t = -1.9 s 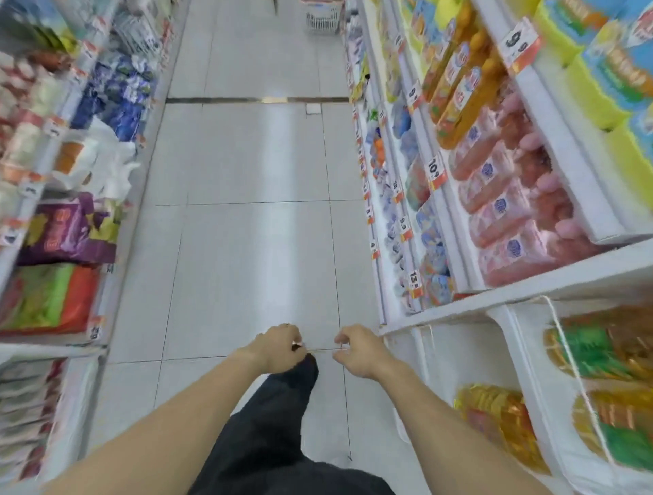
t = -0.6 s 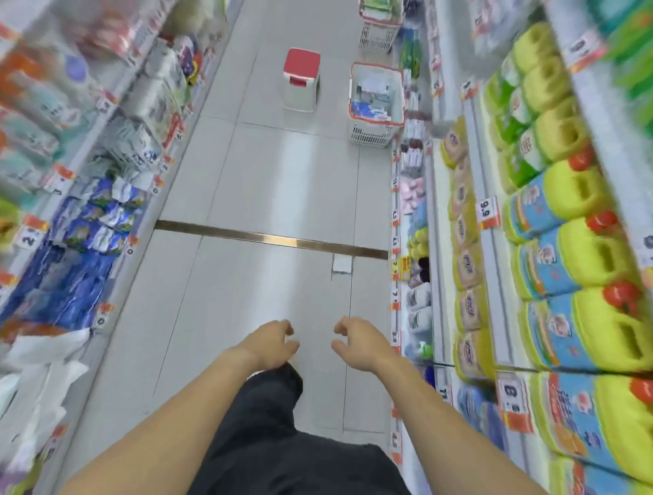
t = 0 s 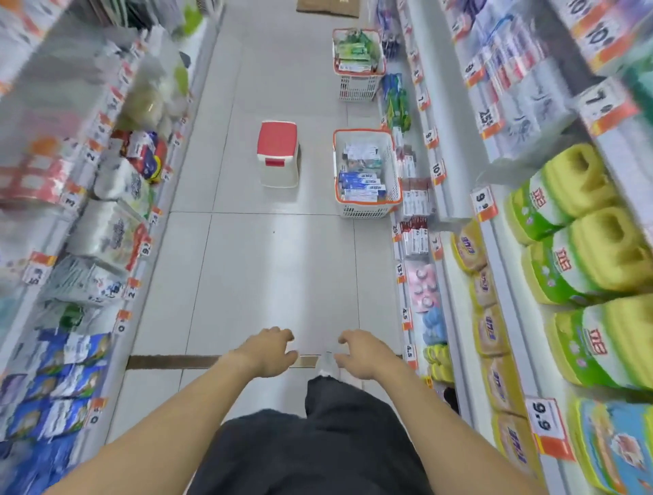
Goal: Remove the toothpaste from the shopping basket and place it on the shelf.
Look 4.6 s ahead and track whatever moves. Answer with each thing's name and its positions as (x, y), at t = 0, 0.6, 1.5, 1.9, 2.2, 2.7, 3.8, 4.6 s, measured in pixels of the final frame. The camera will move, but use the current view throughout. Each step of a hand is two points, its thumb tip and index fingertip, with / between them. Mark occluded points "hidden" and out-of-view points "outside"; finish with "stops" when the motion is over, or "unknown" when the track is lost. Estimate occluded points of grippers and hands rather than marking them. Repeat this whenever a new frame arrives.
left hand: (295, 348)/(291, 334) (290, 135)/(286, 142) outside/(338, 8) (358, 3)/(355, 8) (369, 10)/(367, 17) (363, 98)/(362, 101) (337, 152)/(358, 151) (355, 160)/(364, 159)
right hand: (337, 353)/(340, 340) (323, 145)/(326, 148) (349, 13)/(351, 23) (368, 10)/(370, 20) (371, 17)/(370, 24) (361, 110)/(362, 113) (341, 156)/(360, 161) (354, 167)/(362, 180)

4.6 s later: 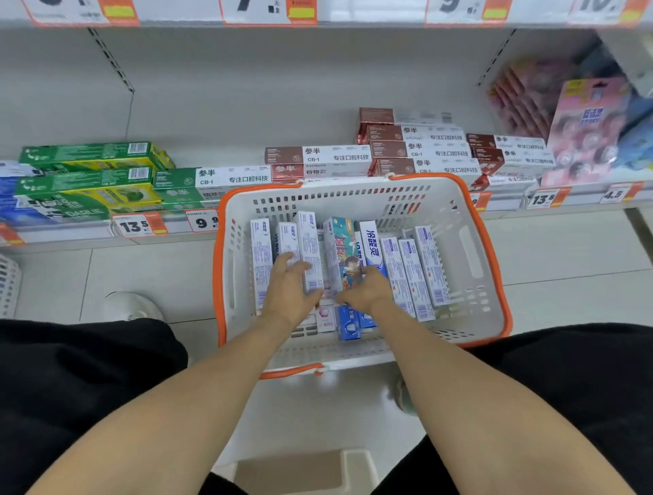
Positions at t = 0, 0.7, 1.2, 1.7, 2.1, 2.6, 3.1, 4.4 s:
white and green toothpaste box: (289, 255) (297, 307) (300, 265) (293, 245) (298, 236) (296, 227) (334, 181) outside
white and green toothpaste box: (342, 255) (343, 272) (344, 249) (324, 224) (347, 205) (335, 209) (377, 156) outside
left hand: (320, 290)/(306, 265) (308, 302)/(291, 289) (312, 242)/(311, 251) (317, 226)/(318, 226) (321, 222)/(322, 221) (321, 208)/(320, 199) (359, 151)/(363, 146) outside
right hand: (332, 295)/(357, 272) (332, 295)/(343, 285) (346, 276)/(350, 265) (343, 241)/(340, 224) (352, 248)/(354, 180) (351, 253)/(344, 192) (378, 236)/(386, 124) outside

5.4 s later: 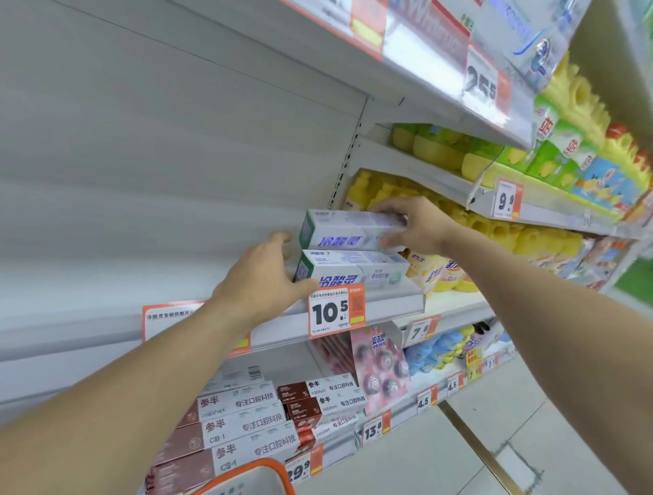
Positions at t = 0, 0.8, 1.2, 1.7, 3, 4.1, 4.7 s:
white and green toothpaste box: (353, 269) (359, 268) (350, 269) (373, 260) stops
white and green toothpaste box: (353, 230) (357, 246) stops
left hand: (321, 284)/(293, 239) (334, 276)/(326, 269) (338, 282)/(323, 257) outside outside outside outside
right hand: (382, 245)/(372, 214) (390, 271)/(377, 247) (382, 280)/(376, 245) outside outside outside outside

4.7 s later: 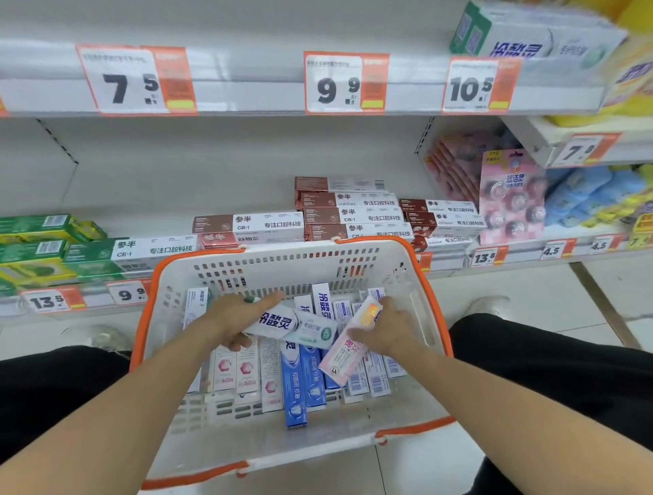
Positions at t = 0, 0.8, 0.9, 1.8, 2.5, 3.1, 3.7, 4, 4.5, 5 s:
white and green toothpaste box: (289, 325) (272, 296) (263, 271) (292, 261) (26, 169) outside outside outside outside outside
pink and white toothpaste box: (351, 341) (349, 331) (348, 325) (310, 292) (245, 136) outside outside outside outside outside
left hand: (282, 291)/(265, 320) (258, 280)/(251, 285) (242, 261)/(242, 270) (265, 250)/(276, 273) outside/(34, 139) outside outside outside outside outside
right hand: (347, 333)/(377, 303) (345, 362)/(360, 326) (348, 356)/(365, 315) (336, 301)/(335, 264) (256, 97)/(235, 63) outside outside outside (27, 143)/(19, 127) outside

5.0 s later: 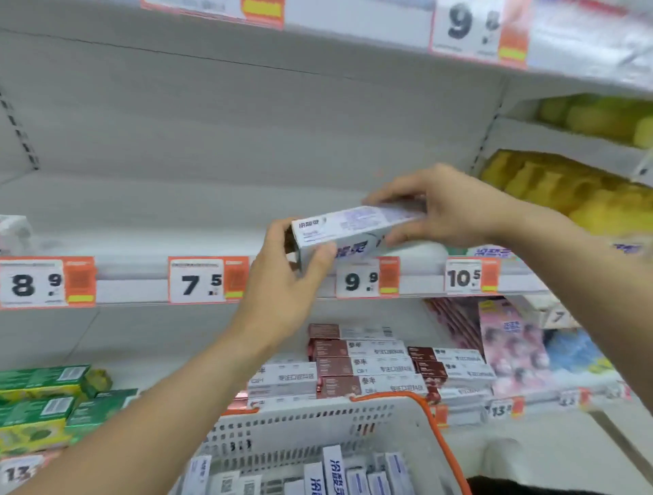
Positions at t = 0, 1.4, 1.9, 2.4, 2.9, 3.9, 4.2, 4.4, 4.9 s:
white and green toothpaste box: (357, 233) (470, 214) stops
white and green toothpaste box: (197, 476) (197, 476) (197, 476) (197, 476) (197, 476) outside (288, 490) outside outside
pink and white toothpaste box: (250, 486) (250, 486) (250, 486) (250, 486) (250, 486) (250, 486) (250, 486) (250, 486) outside
left hand: (329, 242)/(311, 223) (483, 225)/(452, 244) (488, 235)/(445, 238) (491, 262)/(481, 255) outside/(255, 486) outside/(233, 472) outside/(237, 474) outside outside
right hand: (380, 244)/(364, 207) (502, 218)/(492, 212) (520, 225)/(506, 215) (507, 256)/(501, 253) outside outside outside/(292, 488) outside outside

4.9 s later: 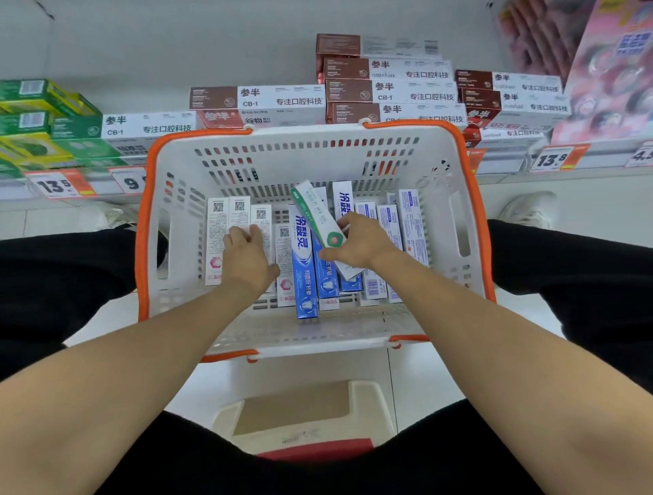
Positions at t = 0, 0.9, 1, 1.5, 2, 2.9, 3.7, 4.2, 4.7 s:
white and green toothpaste box: (326, 230) (317, 204) (316, 195) (308, 179) (292, 190) (356, 80) hidden outside outside
pink and white toothpaste box: (262, 240) (278, 223) hidden hidden hidden hidden hidden outside hidden
left hand: (279, 266)/(254, 230) (254, 214)/(264, 214) (267, 223)/(276, 213) (296, 193)/(299, 188) (266, 198)/(293, 196) (320, 52)/(311, 34) outside outside outside
right hand: (320, 255)/(336, 230) (306, 226)/(307, 221) (300, 211)/(307, 209) (313, 141)/(283, 176) (313, 148)/(305, 106) (391, 124)/(375, 63) unknown

